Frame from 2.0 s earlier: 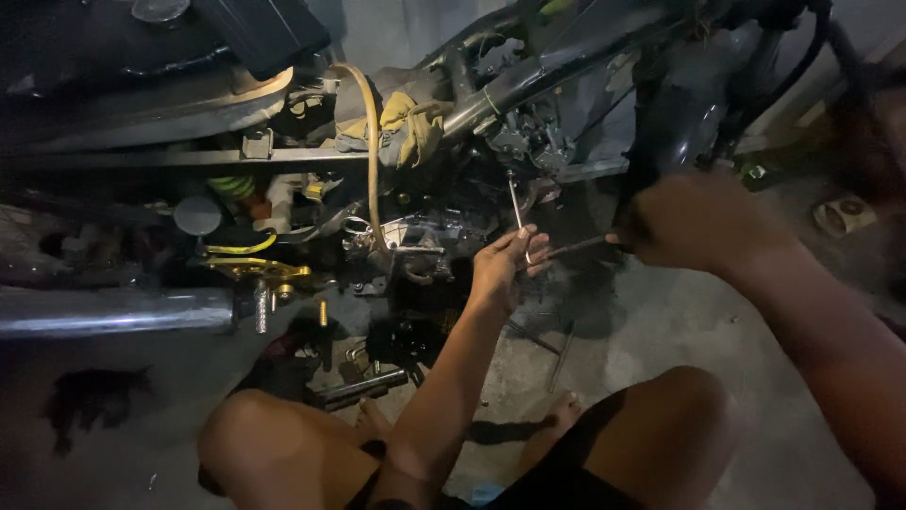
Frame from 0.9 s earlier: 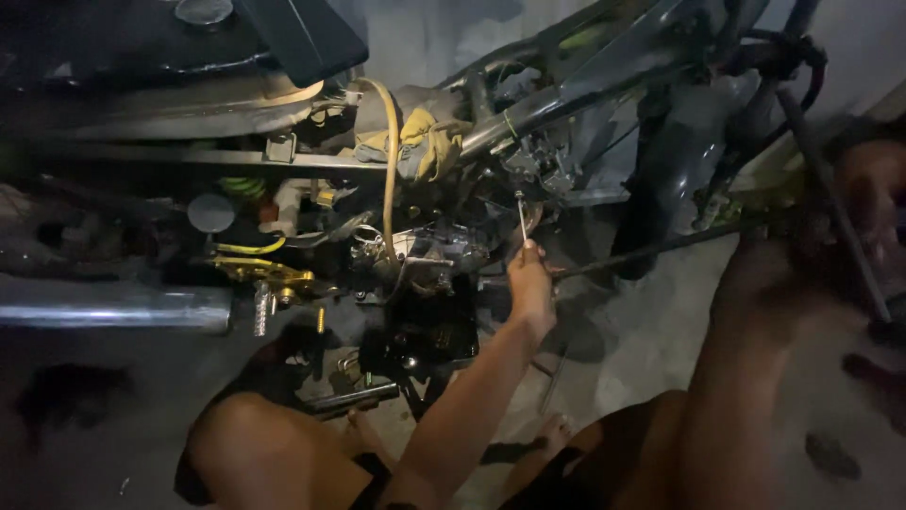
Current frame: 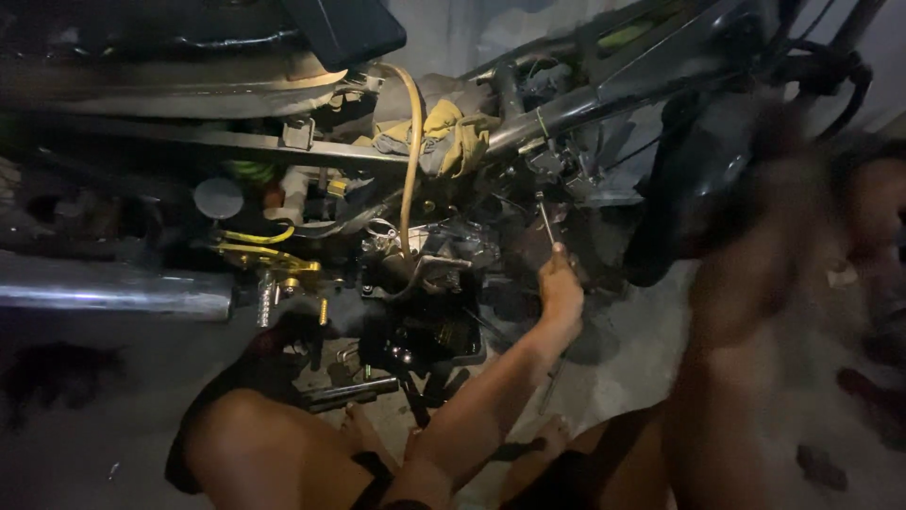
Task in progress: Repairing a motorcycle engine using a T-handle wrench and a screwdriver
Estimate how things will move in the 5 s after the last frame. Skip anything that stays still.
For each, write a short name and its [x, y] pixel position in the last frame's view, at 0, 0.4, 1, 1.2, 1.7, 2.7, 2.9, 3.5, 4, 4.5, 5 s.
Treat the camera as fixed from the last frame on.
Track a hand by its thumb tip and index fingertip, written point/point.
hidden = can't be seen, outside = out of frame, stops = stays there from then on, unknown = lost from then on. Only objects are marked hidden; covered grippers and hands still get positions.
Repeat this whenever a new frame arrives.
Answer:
silver L-shaped hex key: [551, 235] [552, 213] [558, 237] [554, 239] [557, 224] [545, 249] [550, 249] [554, 242] [546, 249] [550, 249] [559, 251]
long dark T-handle wrench: [640, 233] [593, 223] [534, 325] [529, 334] [517, 355] [486, 408] stops
left hand: [553, 254]/[565, 267] [552, 248]/[570, 254] [569, 250]/[574, 266] [566, 254]/[568, 268] [570, 238]/[558, 234] [551, 245]/[543, 244] [549, 242]/[548, 242] [553, 237]/[548, 239] [550, 228]/[549, 231] [560, 220]/[548, 245] [567, 214]/[560, 240]
right hand: [759, 207]/[788, 204] [590, 177]/[577, 120] unknown

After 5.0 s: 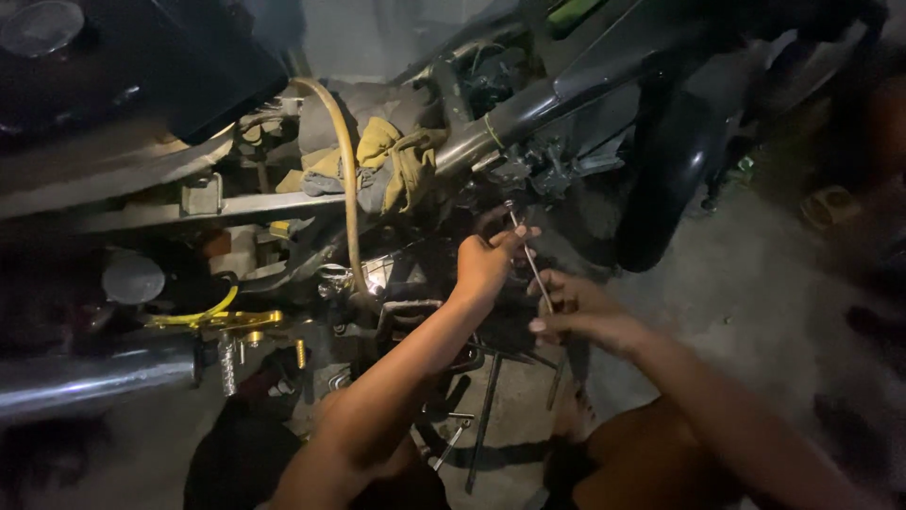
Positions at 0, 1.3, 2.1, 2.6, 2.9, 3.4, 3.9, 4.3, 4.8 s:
left hand: [535, 222]/[532, 252] [524, 214]/[524, 236] [508, 222]/[513, 217] [510, 214]/[516, 227] [502, 222]/[497, 231] [500, 223]/[494, 244] [507, 218]/[505, 226] [535, 208]/[517, 248] [521, 211]/[517, 236]
right hand: [539, 325]/[527, 292] [542, 315]/[526, 289] [545, 317]/[544, 289] [545, 308]/[526, 273] [530, 315]/[521, 270] [534, 314]/[524, 292] [537, 286]/[520, 273] [521, 288]/[515, 283] [532, 326]/[537, 313]

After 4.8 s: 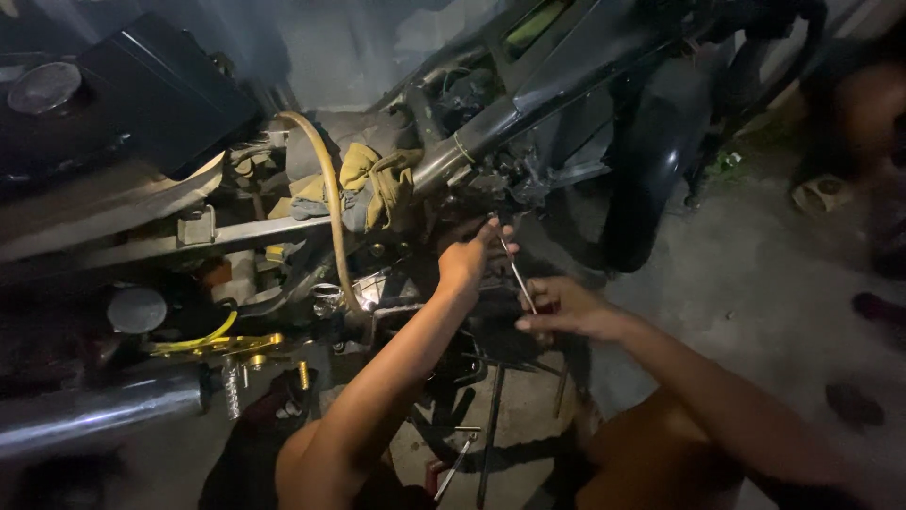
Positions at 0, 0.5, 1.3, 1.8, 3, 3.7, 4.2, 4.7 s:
left hand: [502, 214]/[502, 239] [502, 213]/[505, 235] [493, 222]/[498, 226] [494, 220]/[504, 228] [497, 209]/[510, 225] [494, 216]/[498, 219] [491, 206]/[512, 220] [494, 215]/[509, 222]
right hand: [522, 325]/[527, 311] [523, 315]/[516, 302] [530, 327]/[525, 303] [518, 311]/[504, 288] [529, 318]/[523, 287] [529, 316]/[523, 279] [539, 319]/[525, 265] [519, 328]/[511, 287]

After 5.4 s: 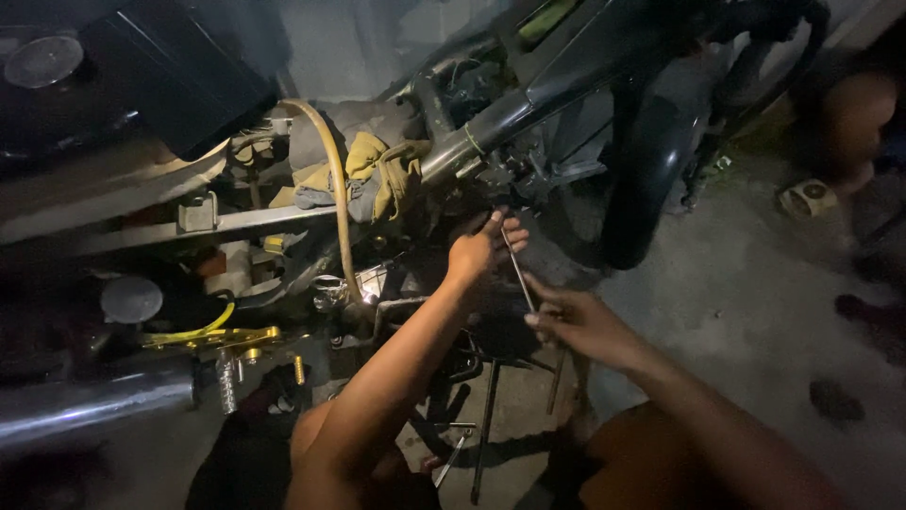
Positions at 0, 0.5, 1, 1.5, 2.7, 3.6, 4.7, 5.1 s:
right hand: [522, 323]/[522, 291] [526, 311]/[534, 287] [534, 312]/[528, 267] [518, 331]/[518, 294] [533, 331]/[526, 282] [537, 334]/[519, 297] [520, 334]/[527, 332] [526, 330]/[529, 298]

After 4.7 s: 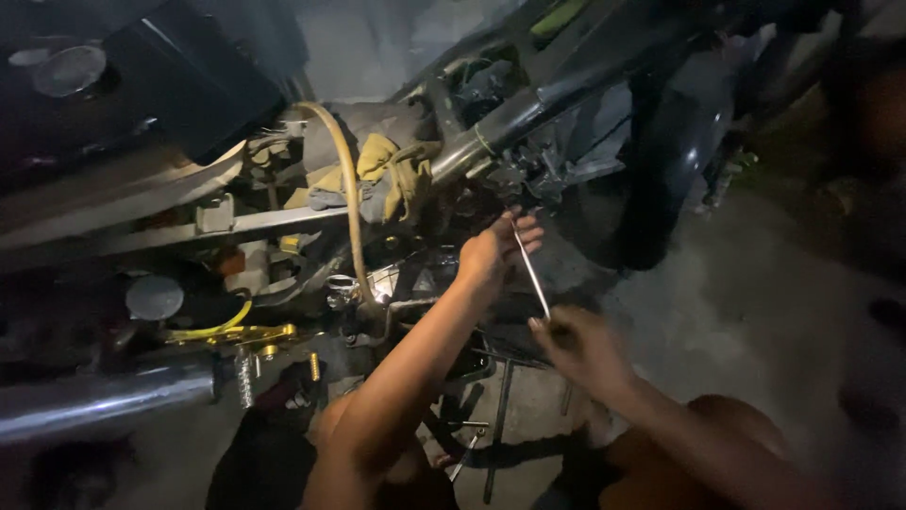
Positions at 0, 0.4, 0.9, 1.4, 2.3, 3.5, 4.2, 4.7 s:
silver L-shaped hex key: [531, 271] [533, 278] [537, 270] [540, 278] [525, 278] [531, 273] [525, 270] [534, 299]
left hand: [505, 215]/[516, 213] [511, 214]/[521, 213] [508, 214]/[518, 213] [508, 216]/[520, 214] [508, 212]/[526, 216] [500, 217]/[517, 213] [498, 212]/[524, 220] [528, 242]/[536, 244]
right hand: [533, 334]/[540, 332] [539, 331]/[542, 298] [555, 313]/[552, 283] [566, 304]/[547, 277] [539, 332]/[536, 299] [538, 287]/[538, 280] [531, 286]/[530, 275] [526, 330]/[542, 328]

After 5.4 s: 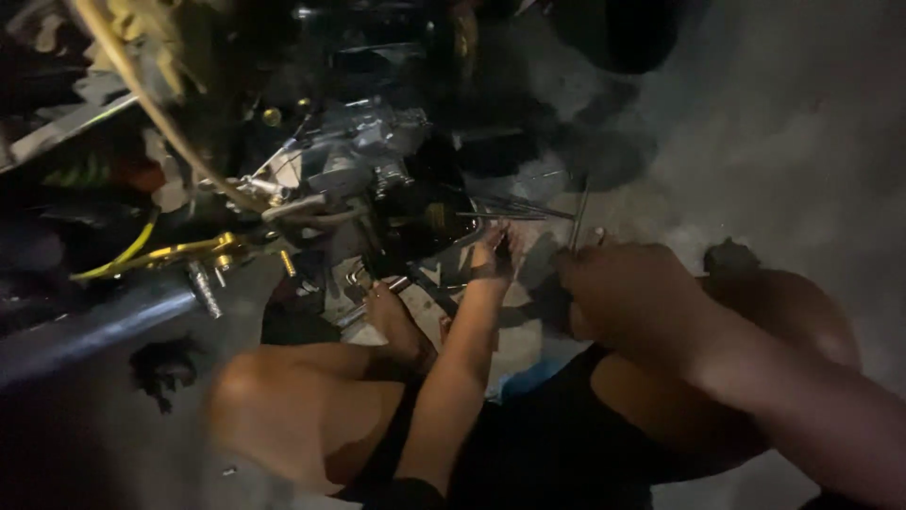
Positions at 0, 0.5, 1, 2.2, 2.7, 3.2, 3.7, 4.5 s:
left hand: [500, 227]/[505, 221] [495, 240]/[501, 242] [507, 258]/[509, 248] [504, 259]/[504, 248] [476, 244]/[472, 237] [465, 253]/[466, 247] [466, 248]/[469, 236] [463, 93]/[464, 84]
right hand: [583, 294]/[595, 299] [630, 323]/[590, 308] [644, 318]/[581, 301] [621, 318]/[564, 301] [609, 308]/[575, 310] [613, 314]/[569, 308] [581, 291]/[596, 285] [542, 100]/[540, 100]

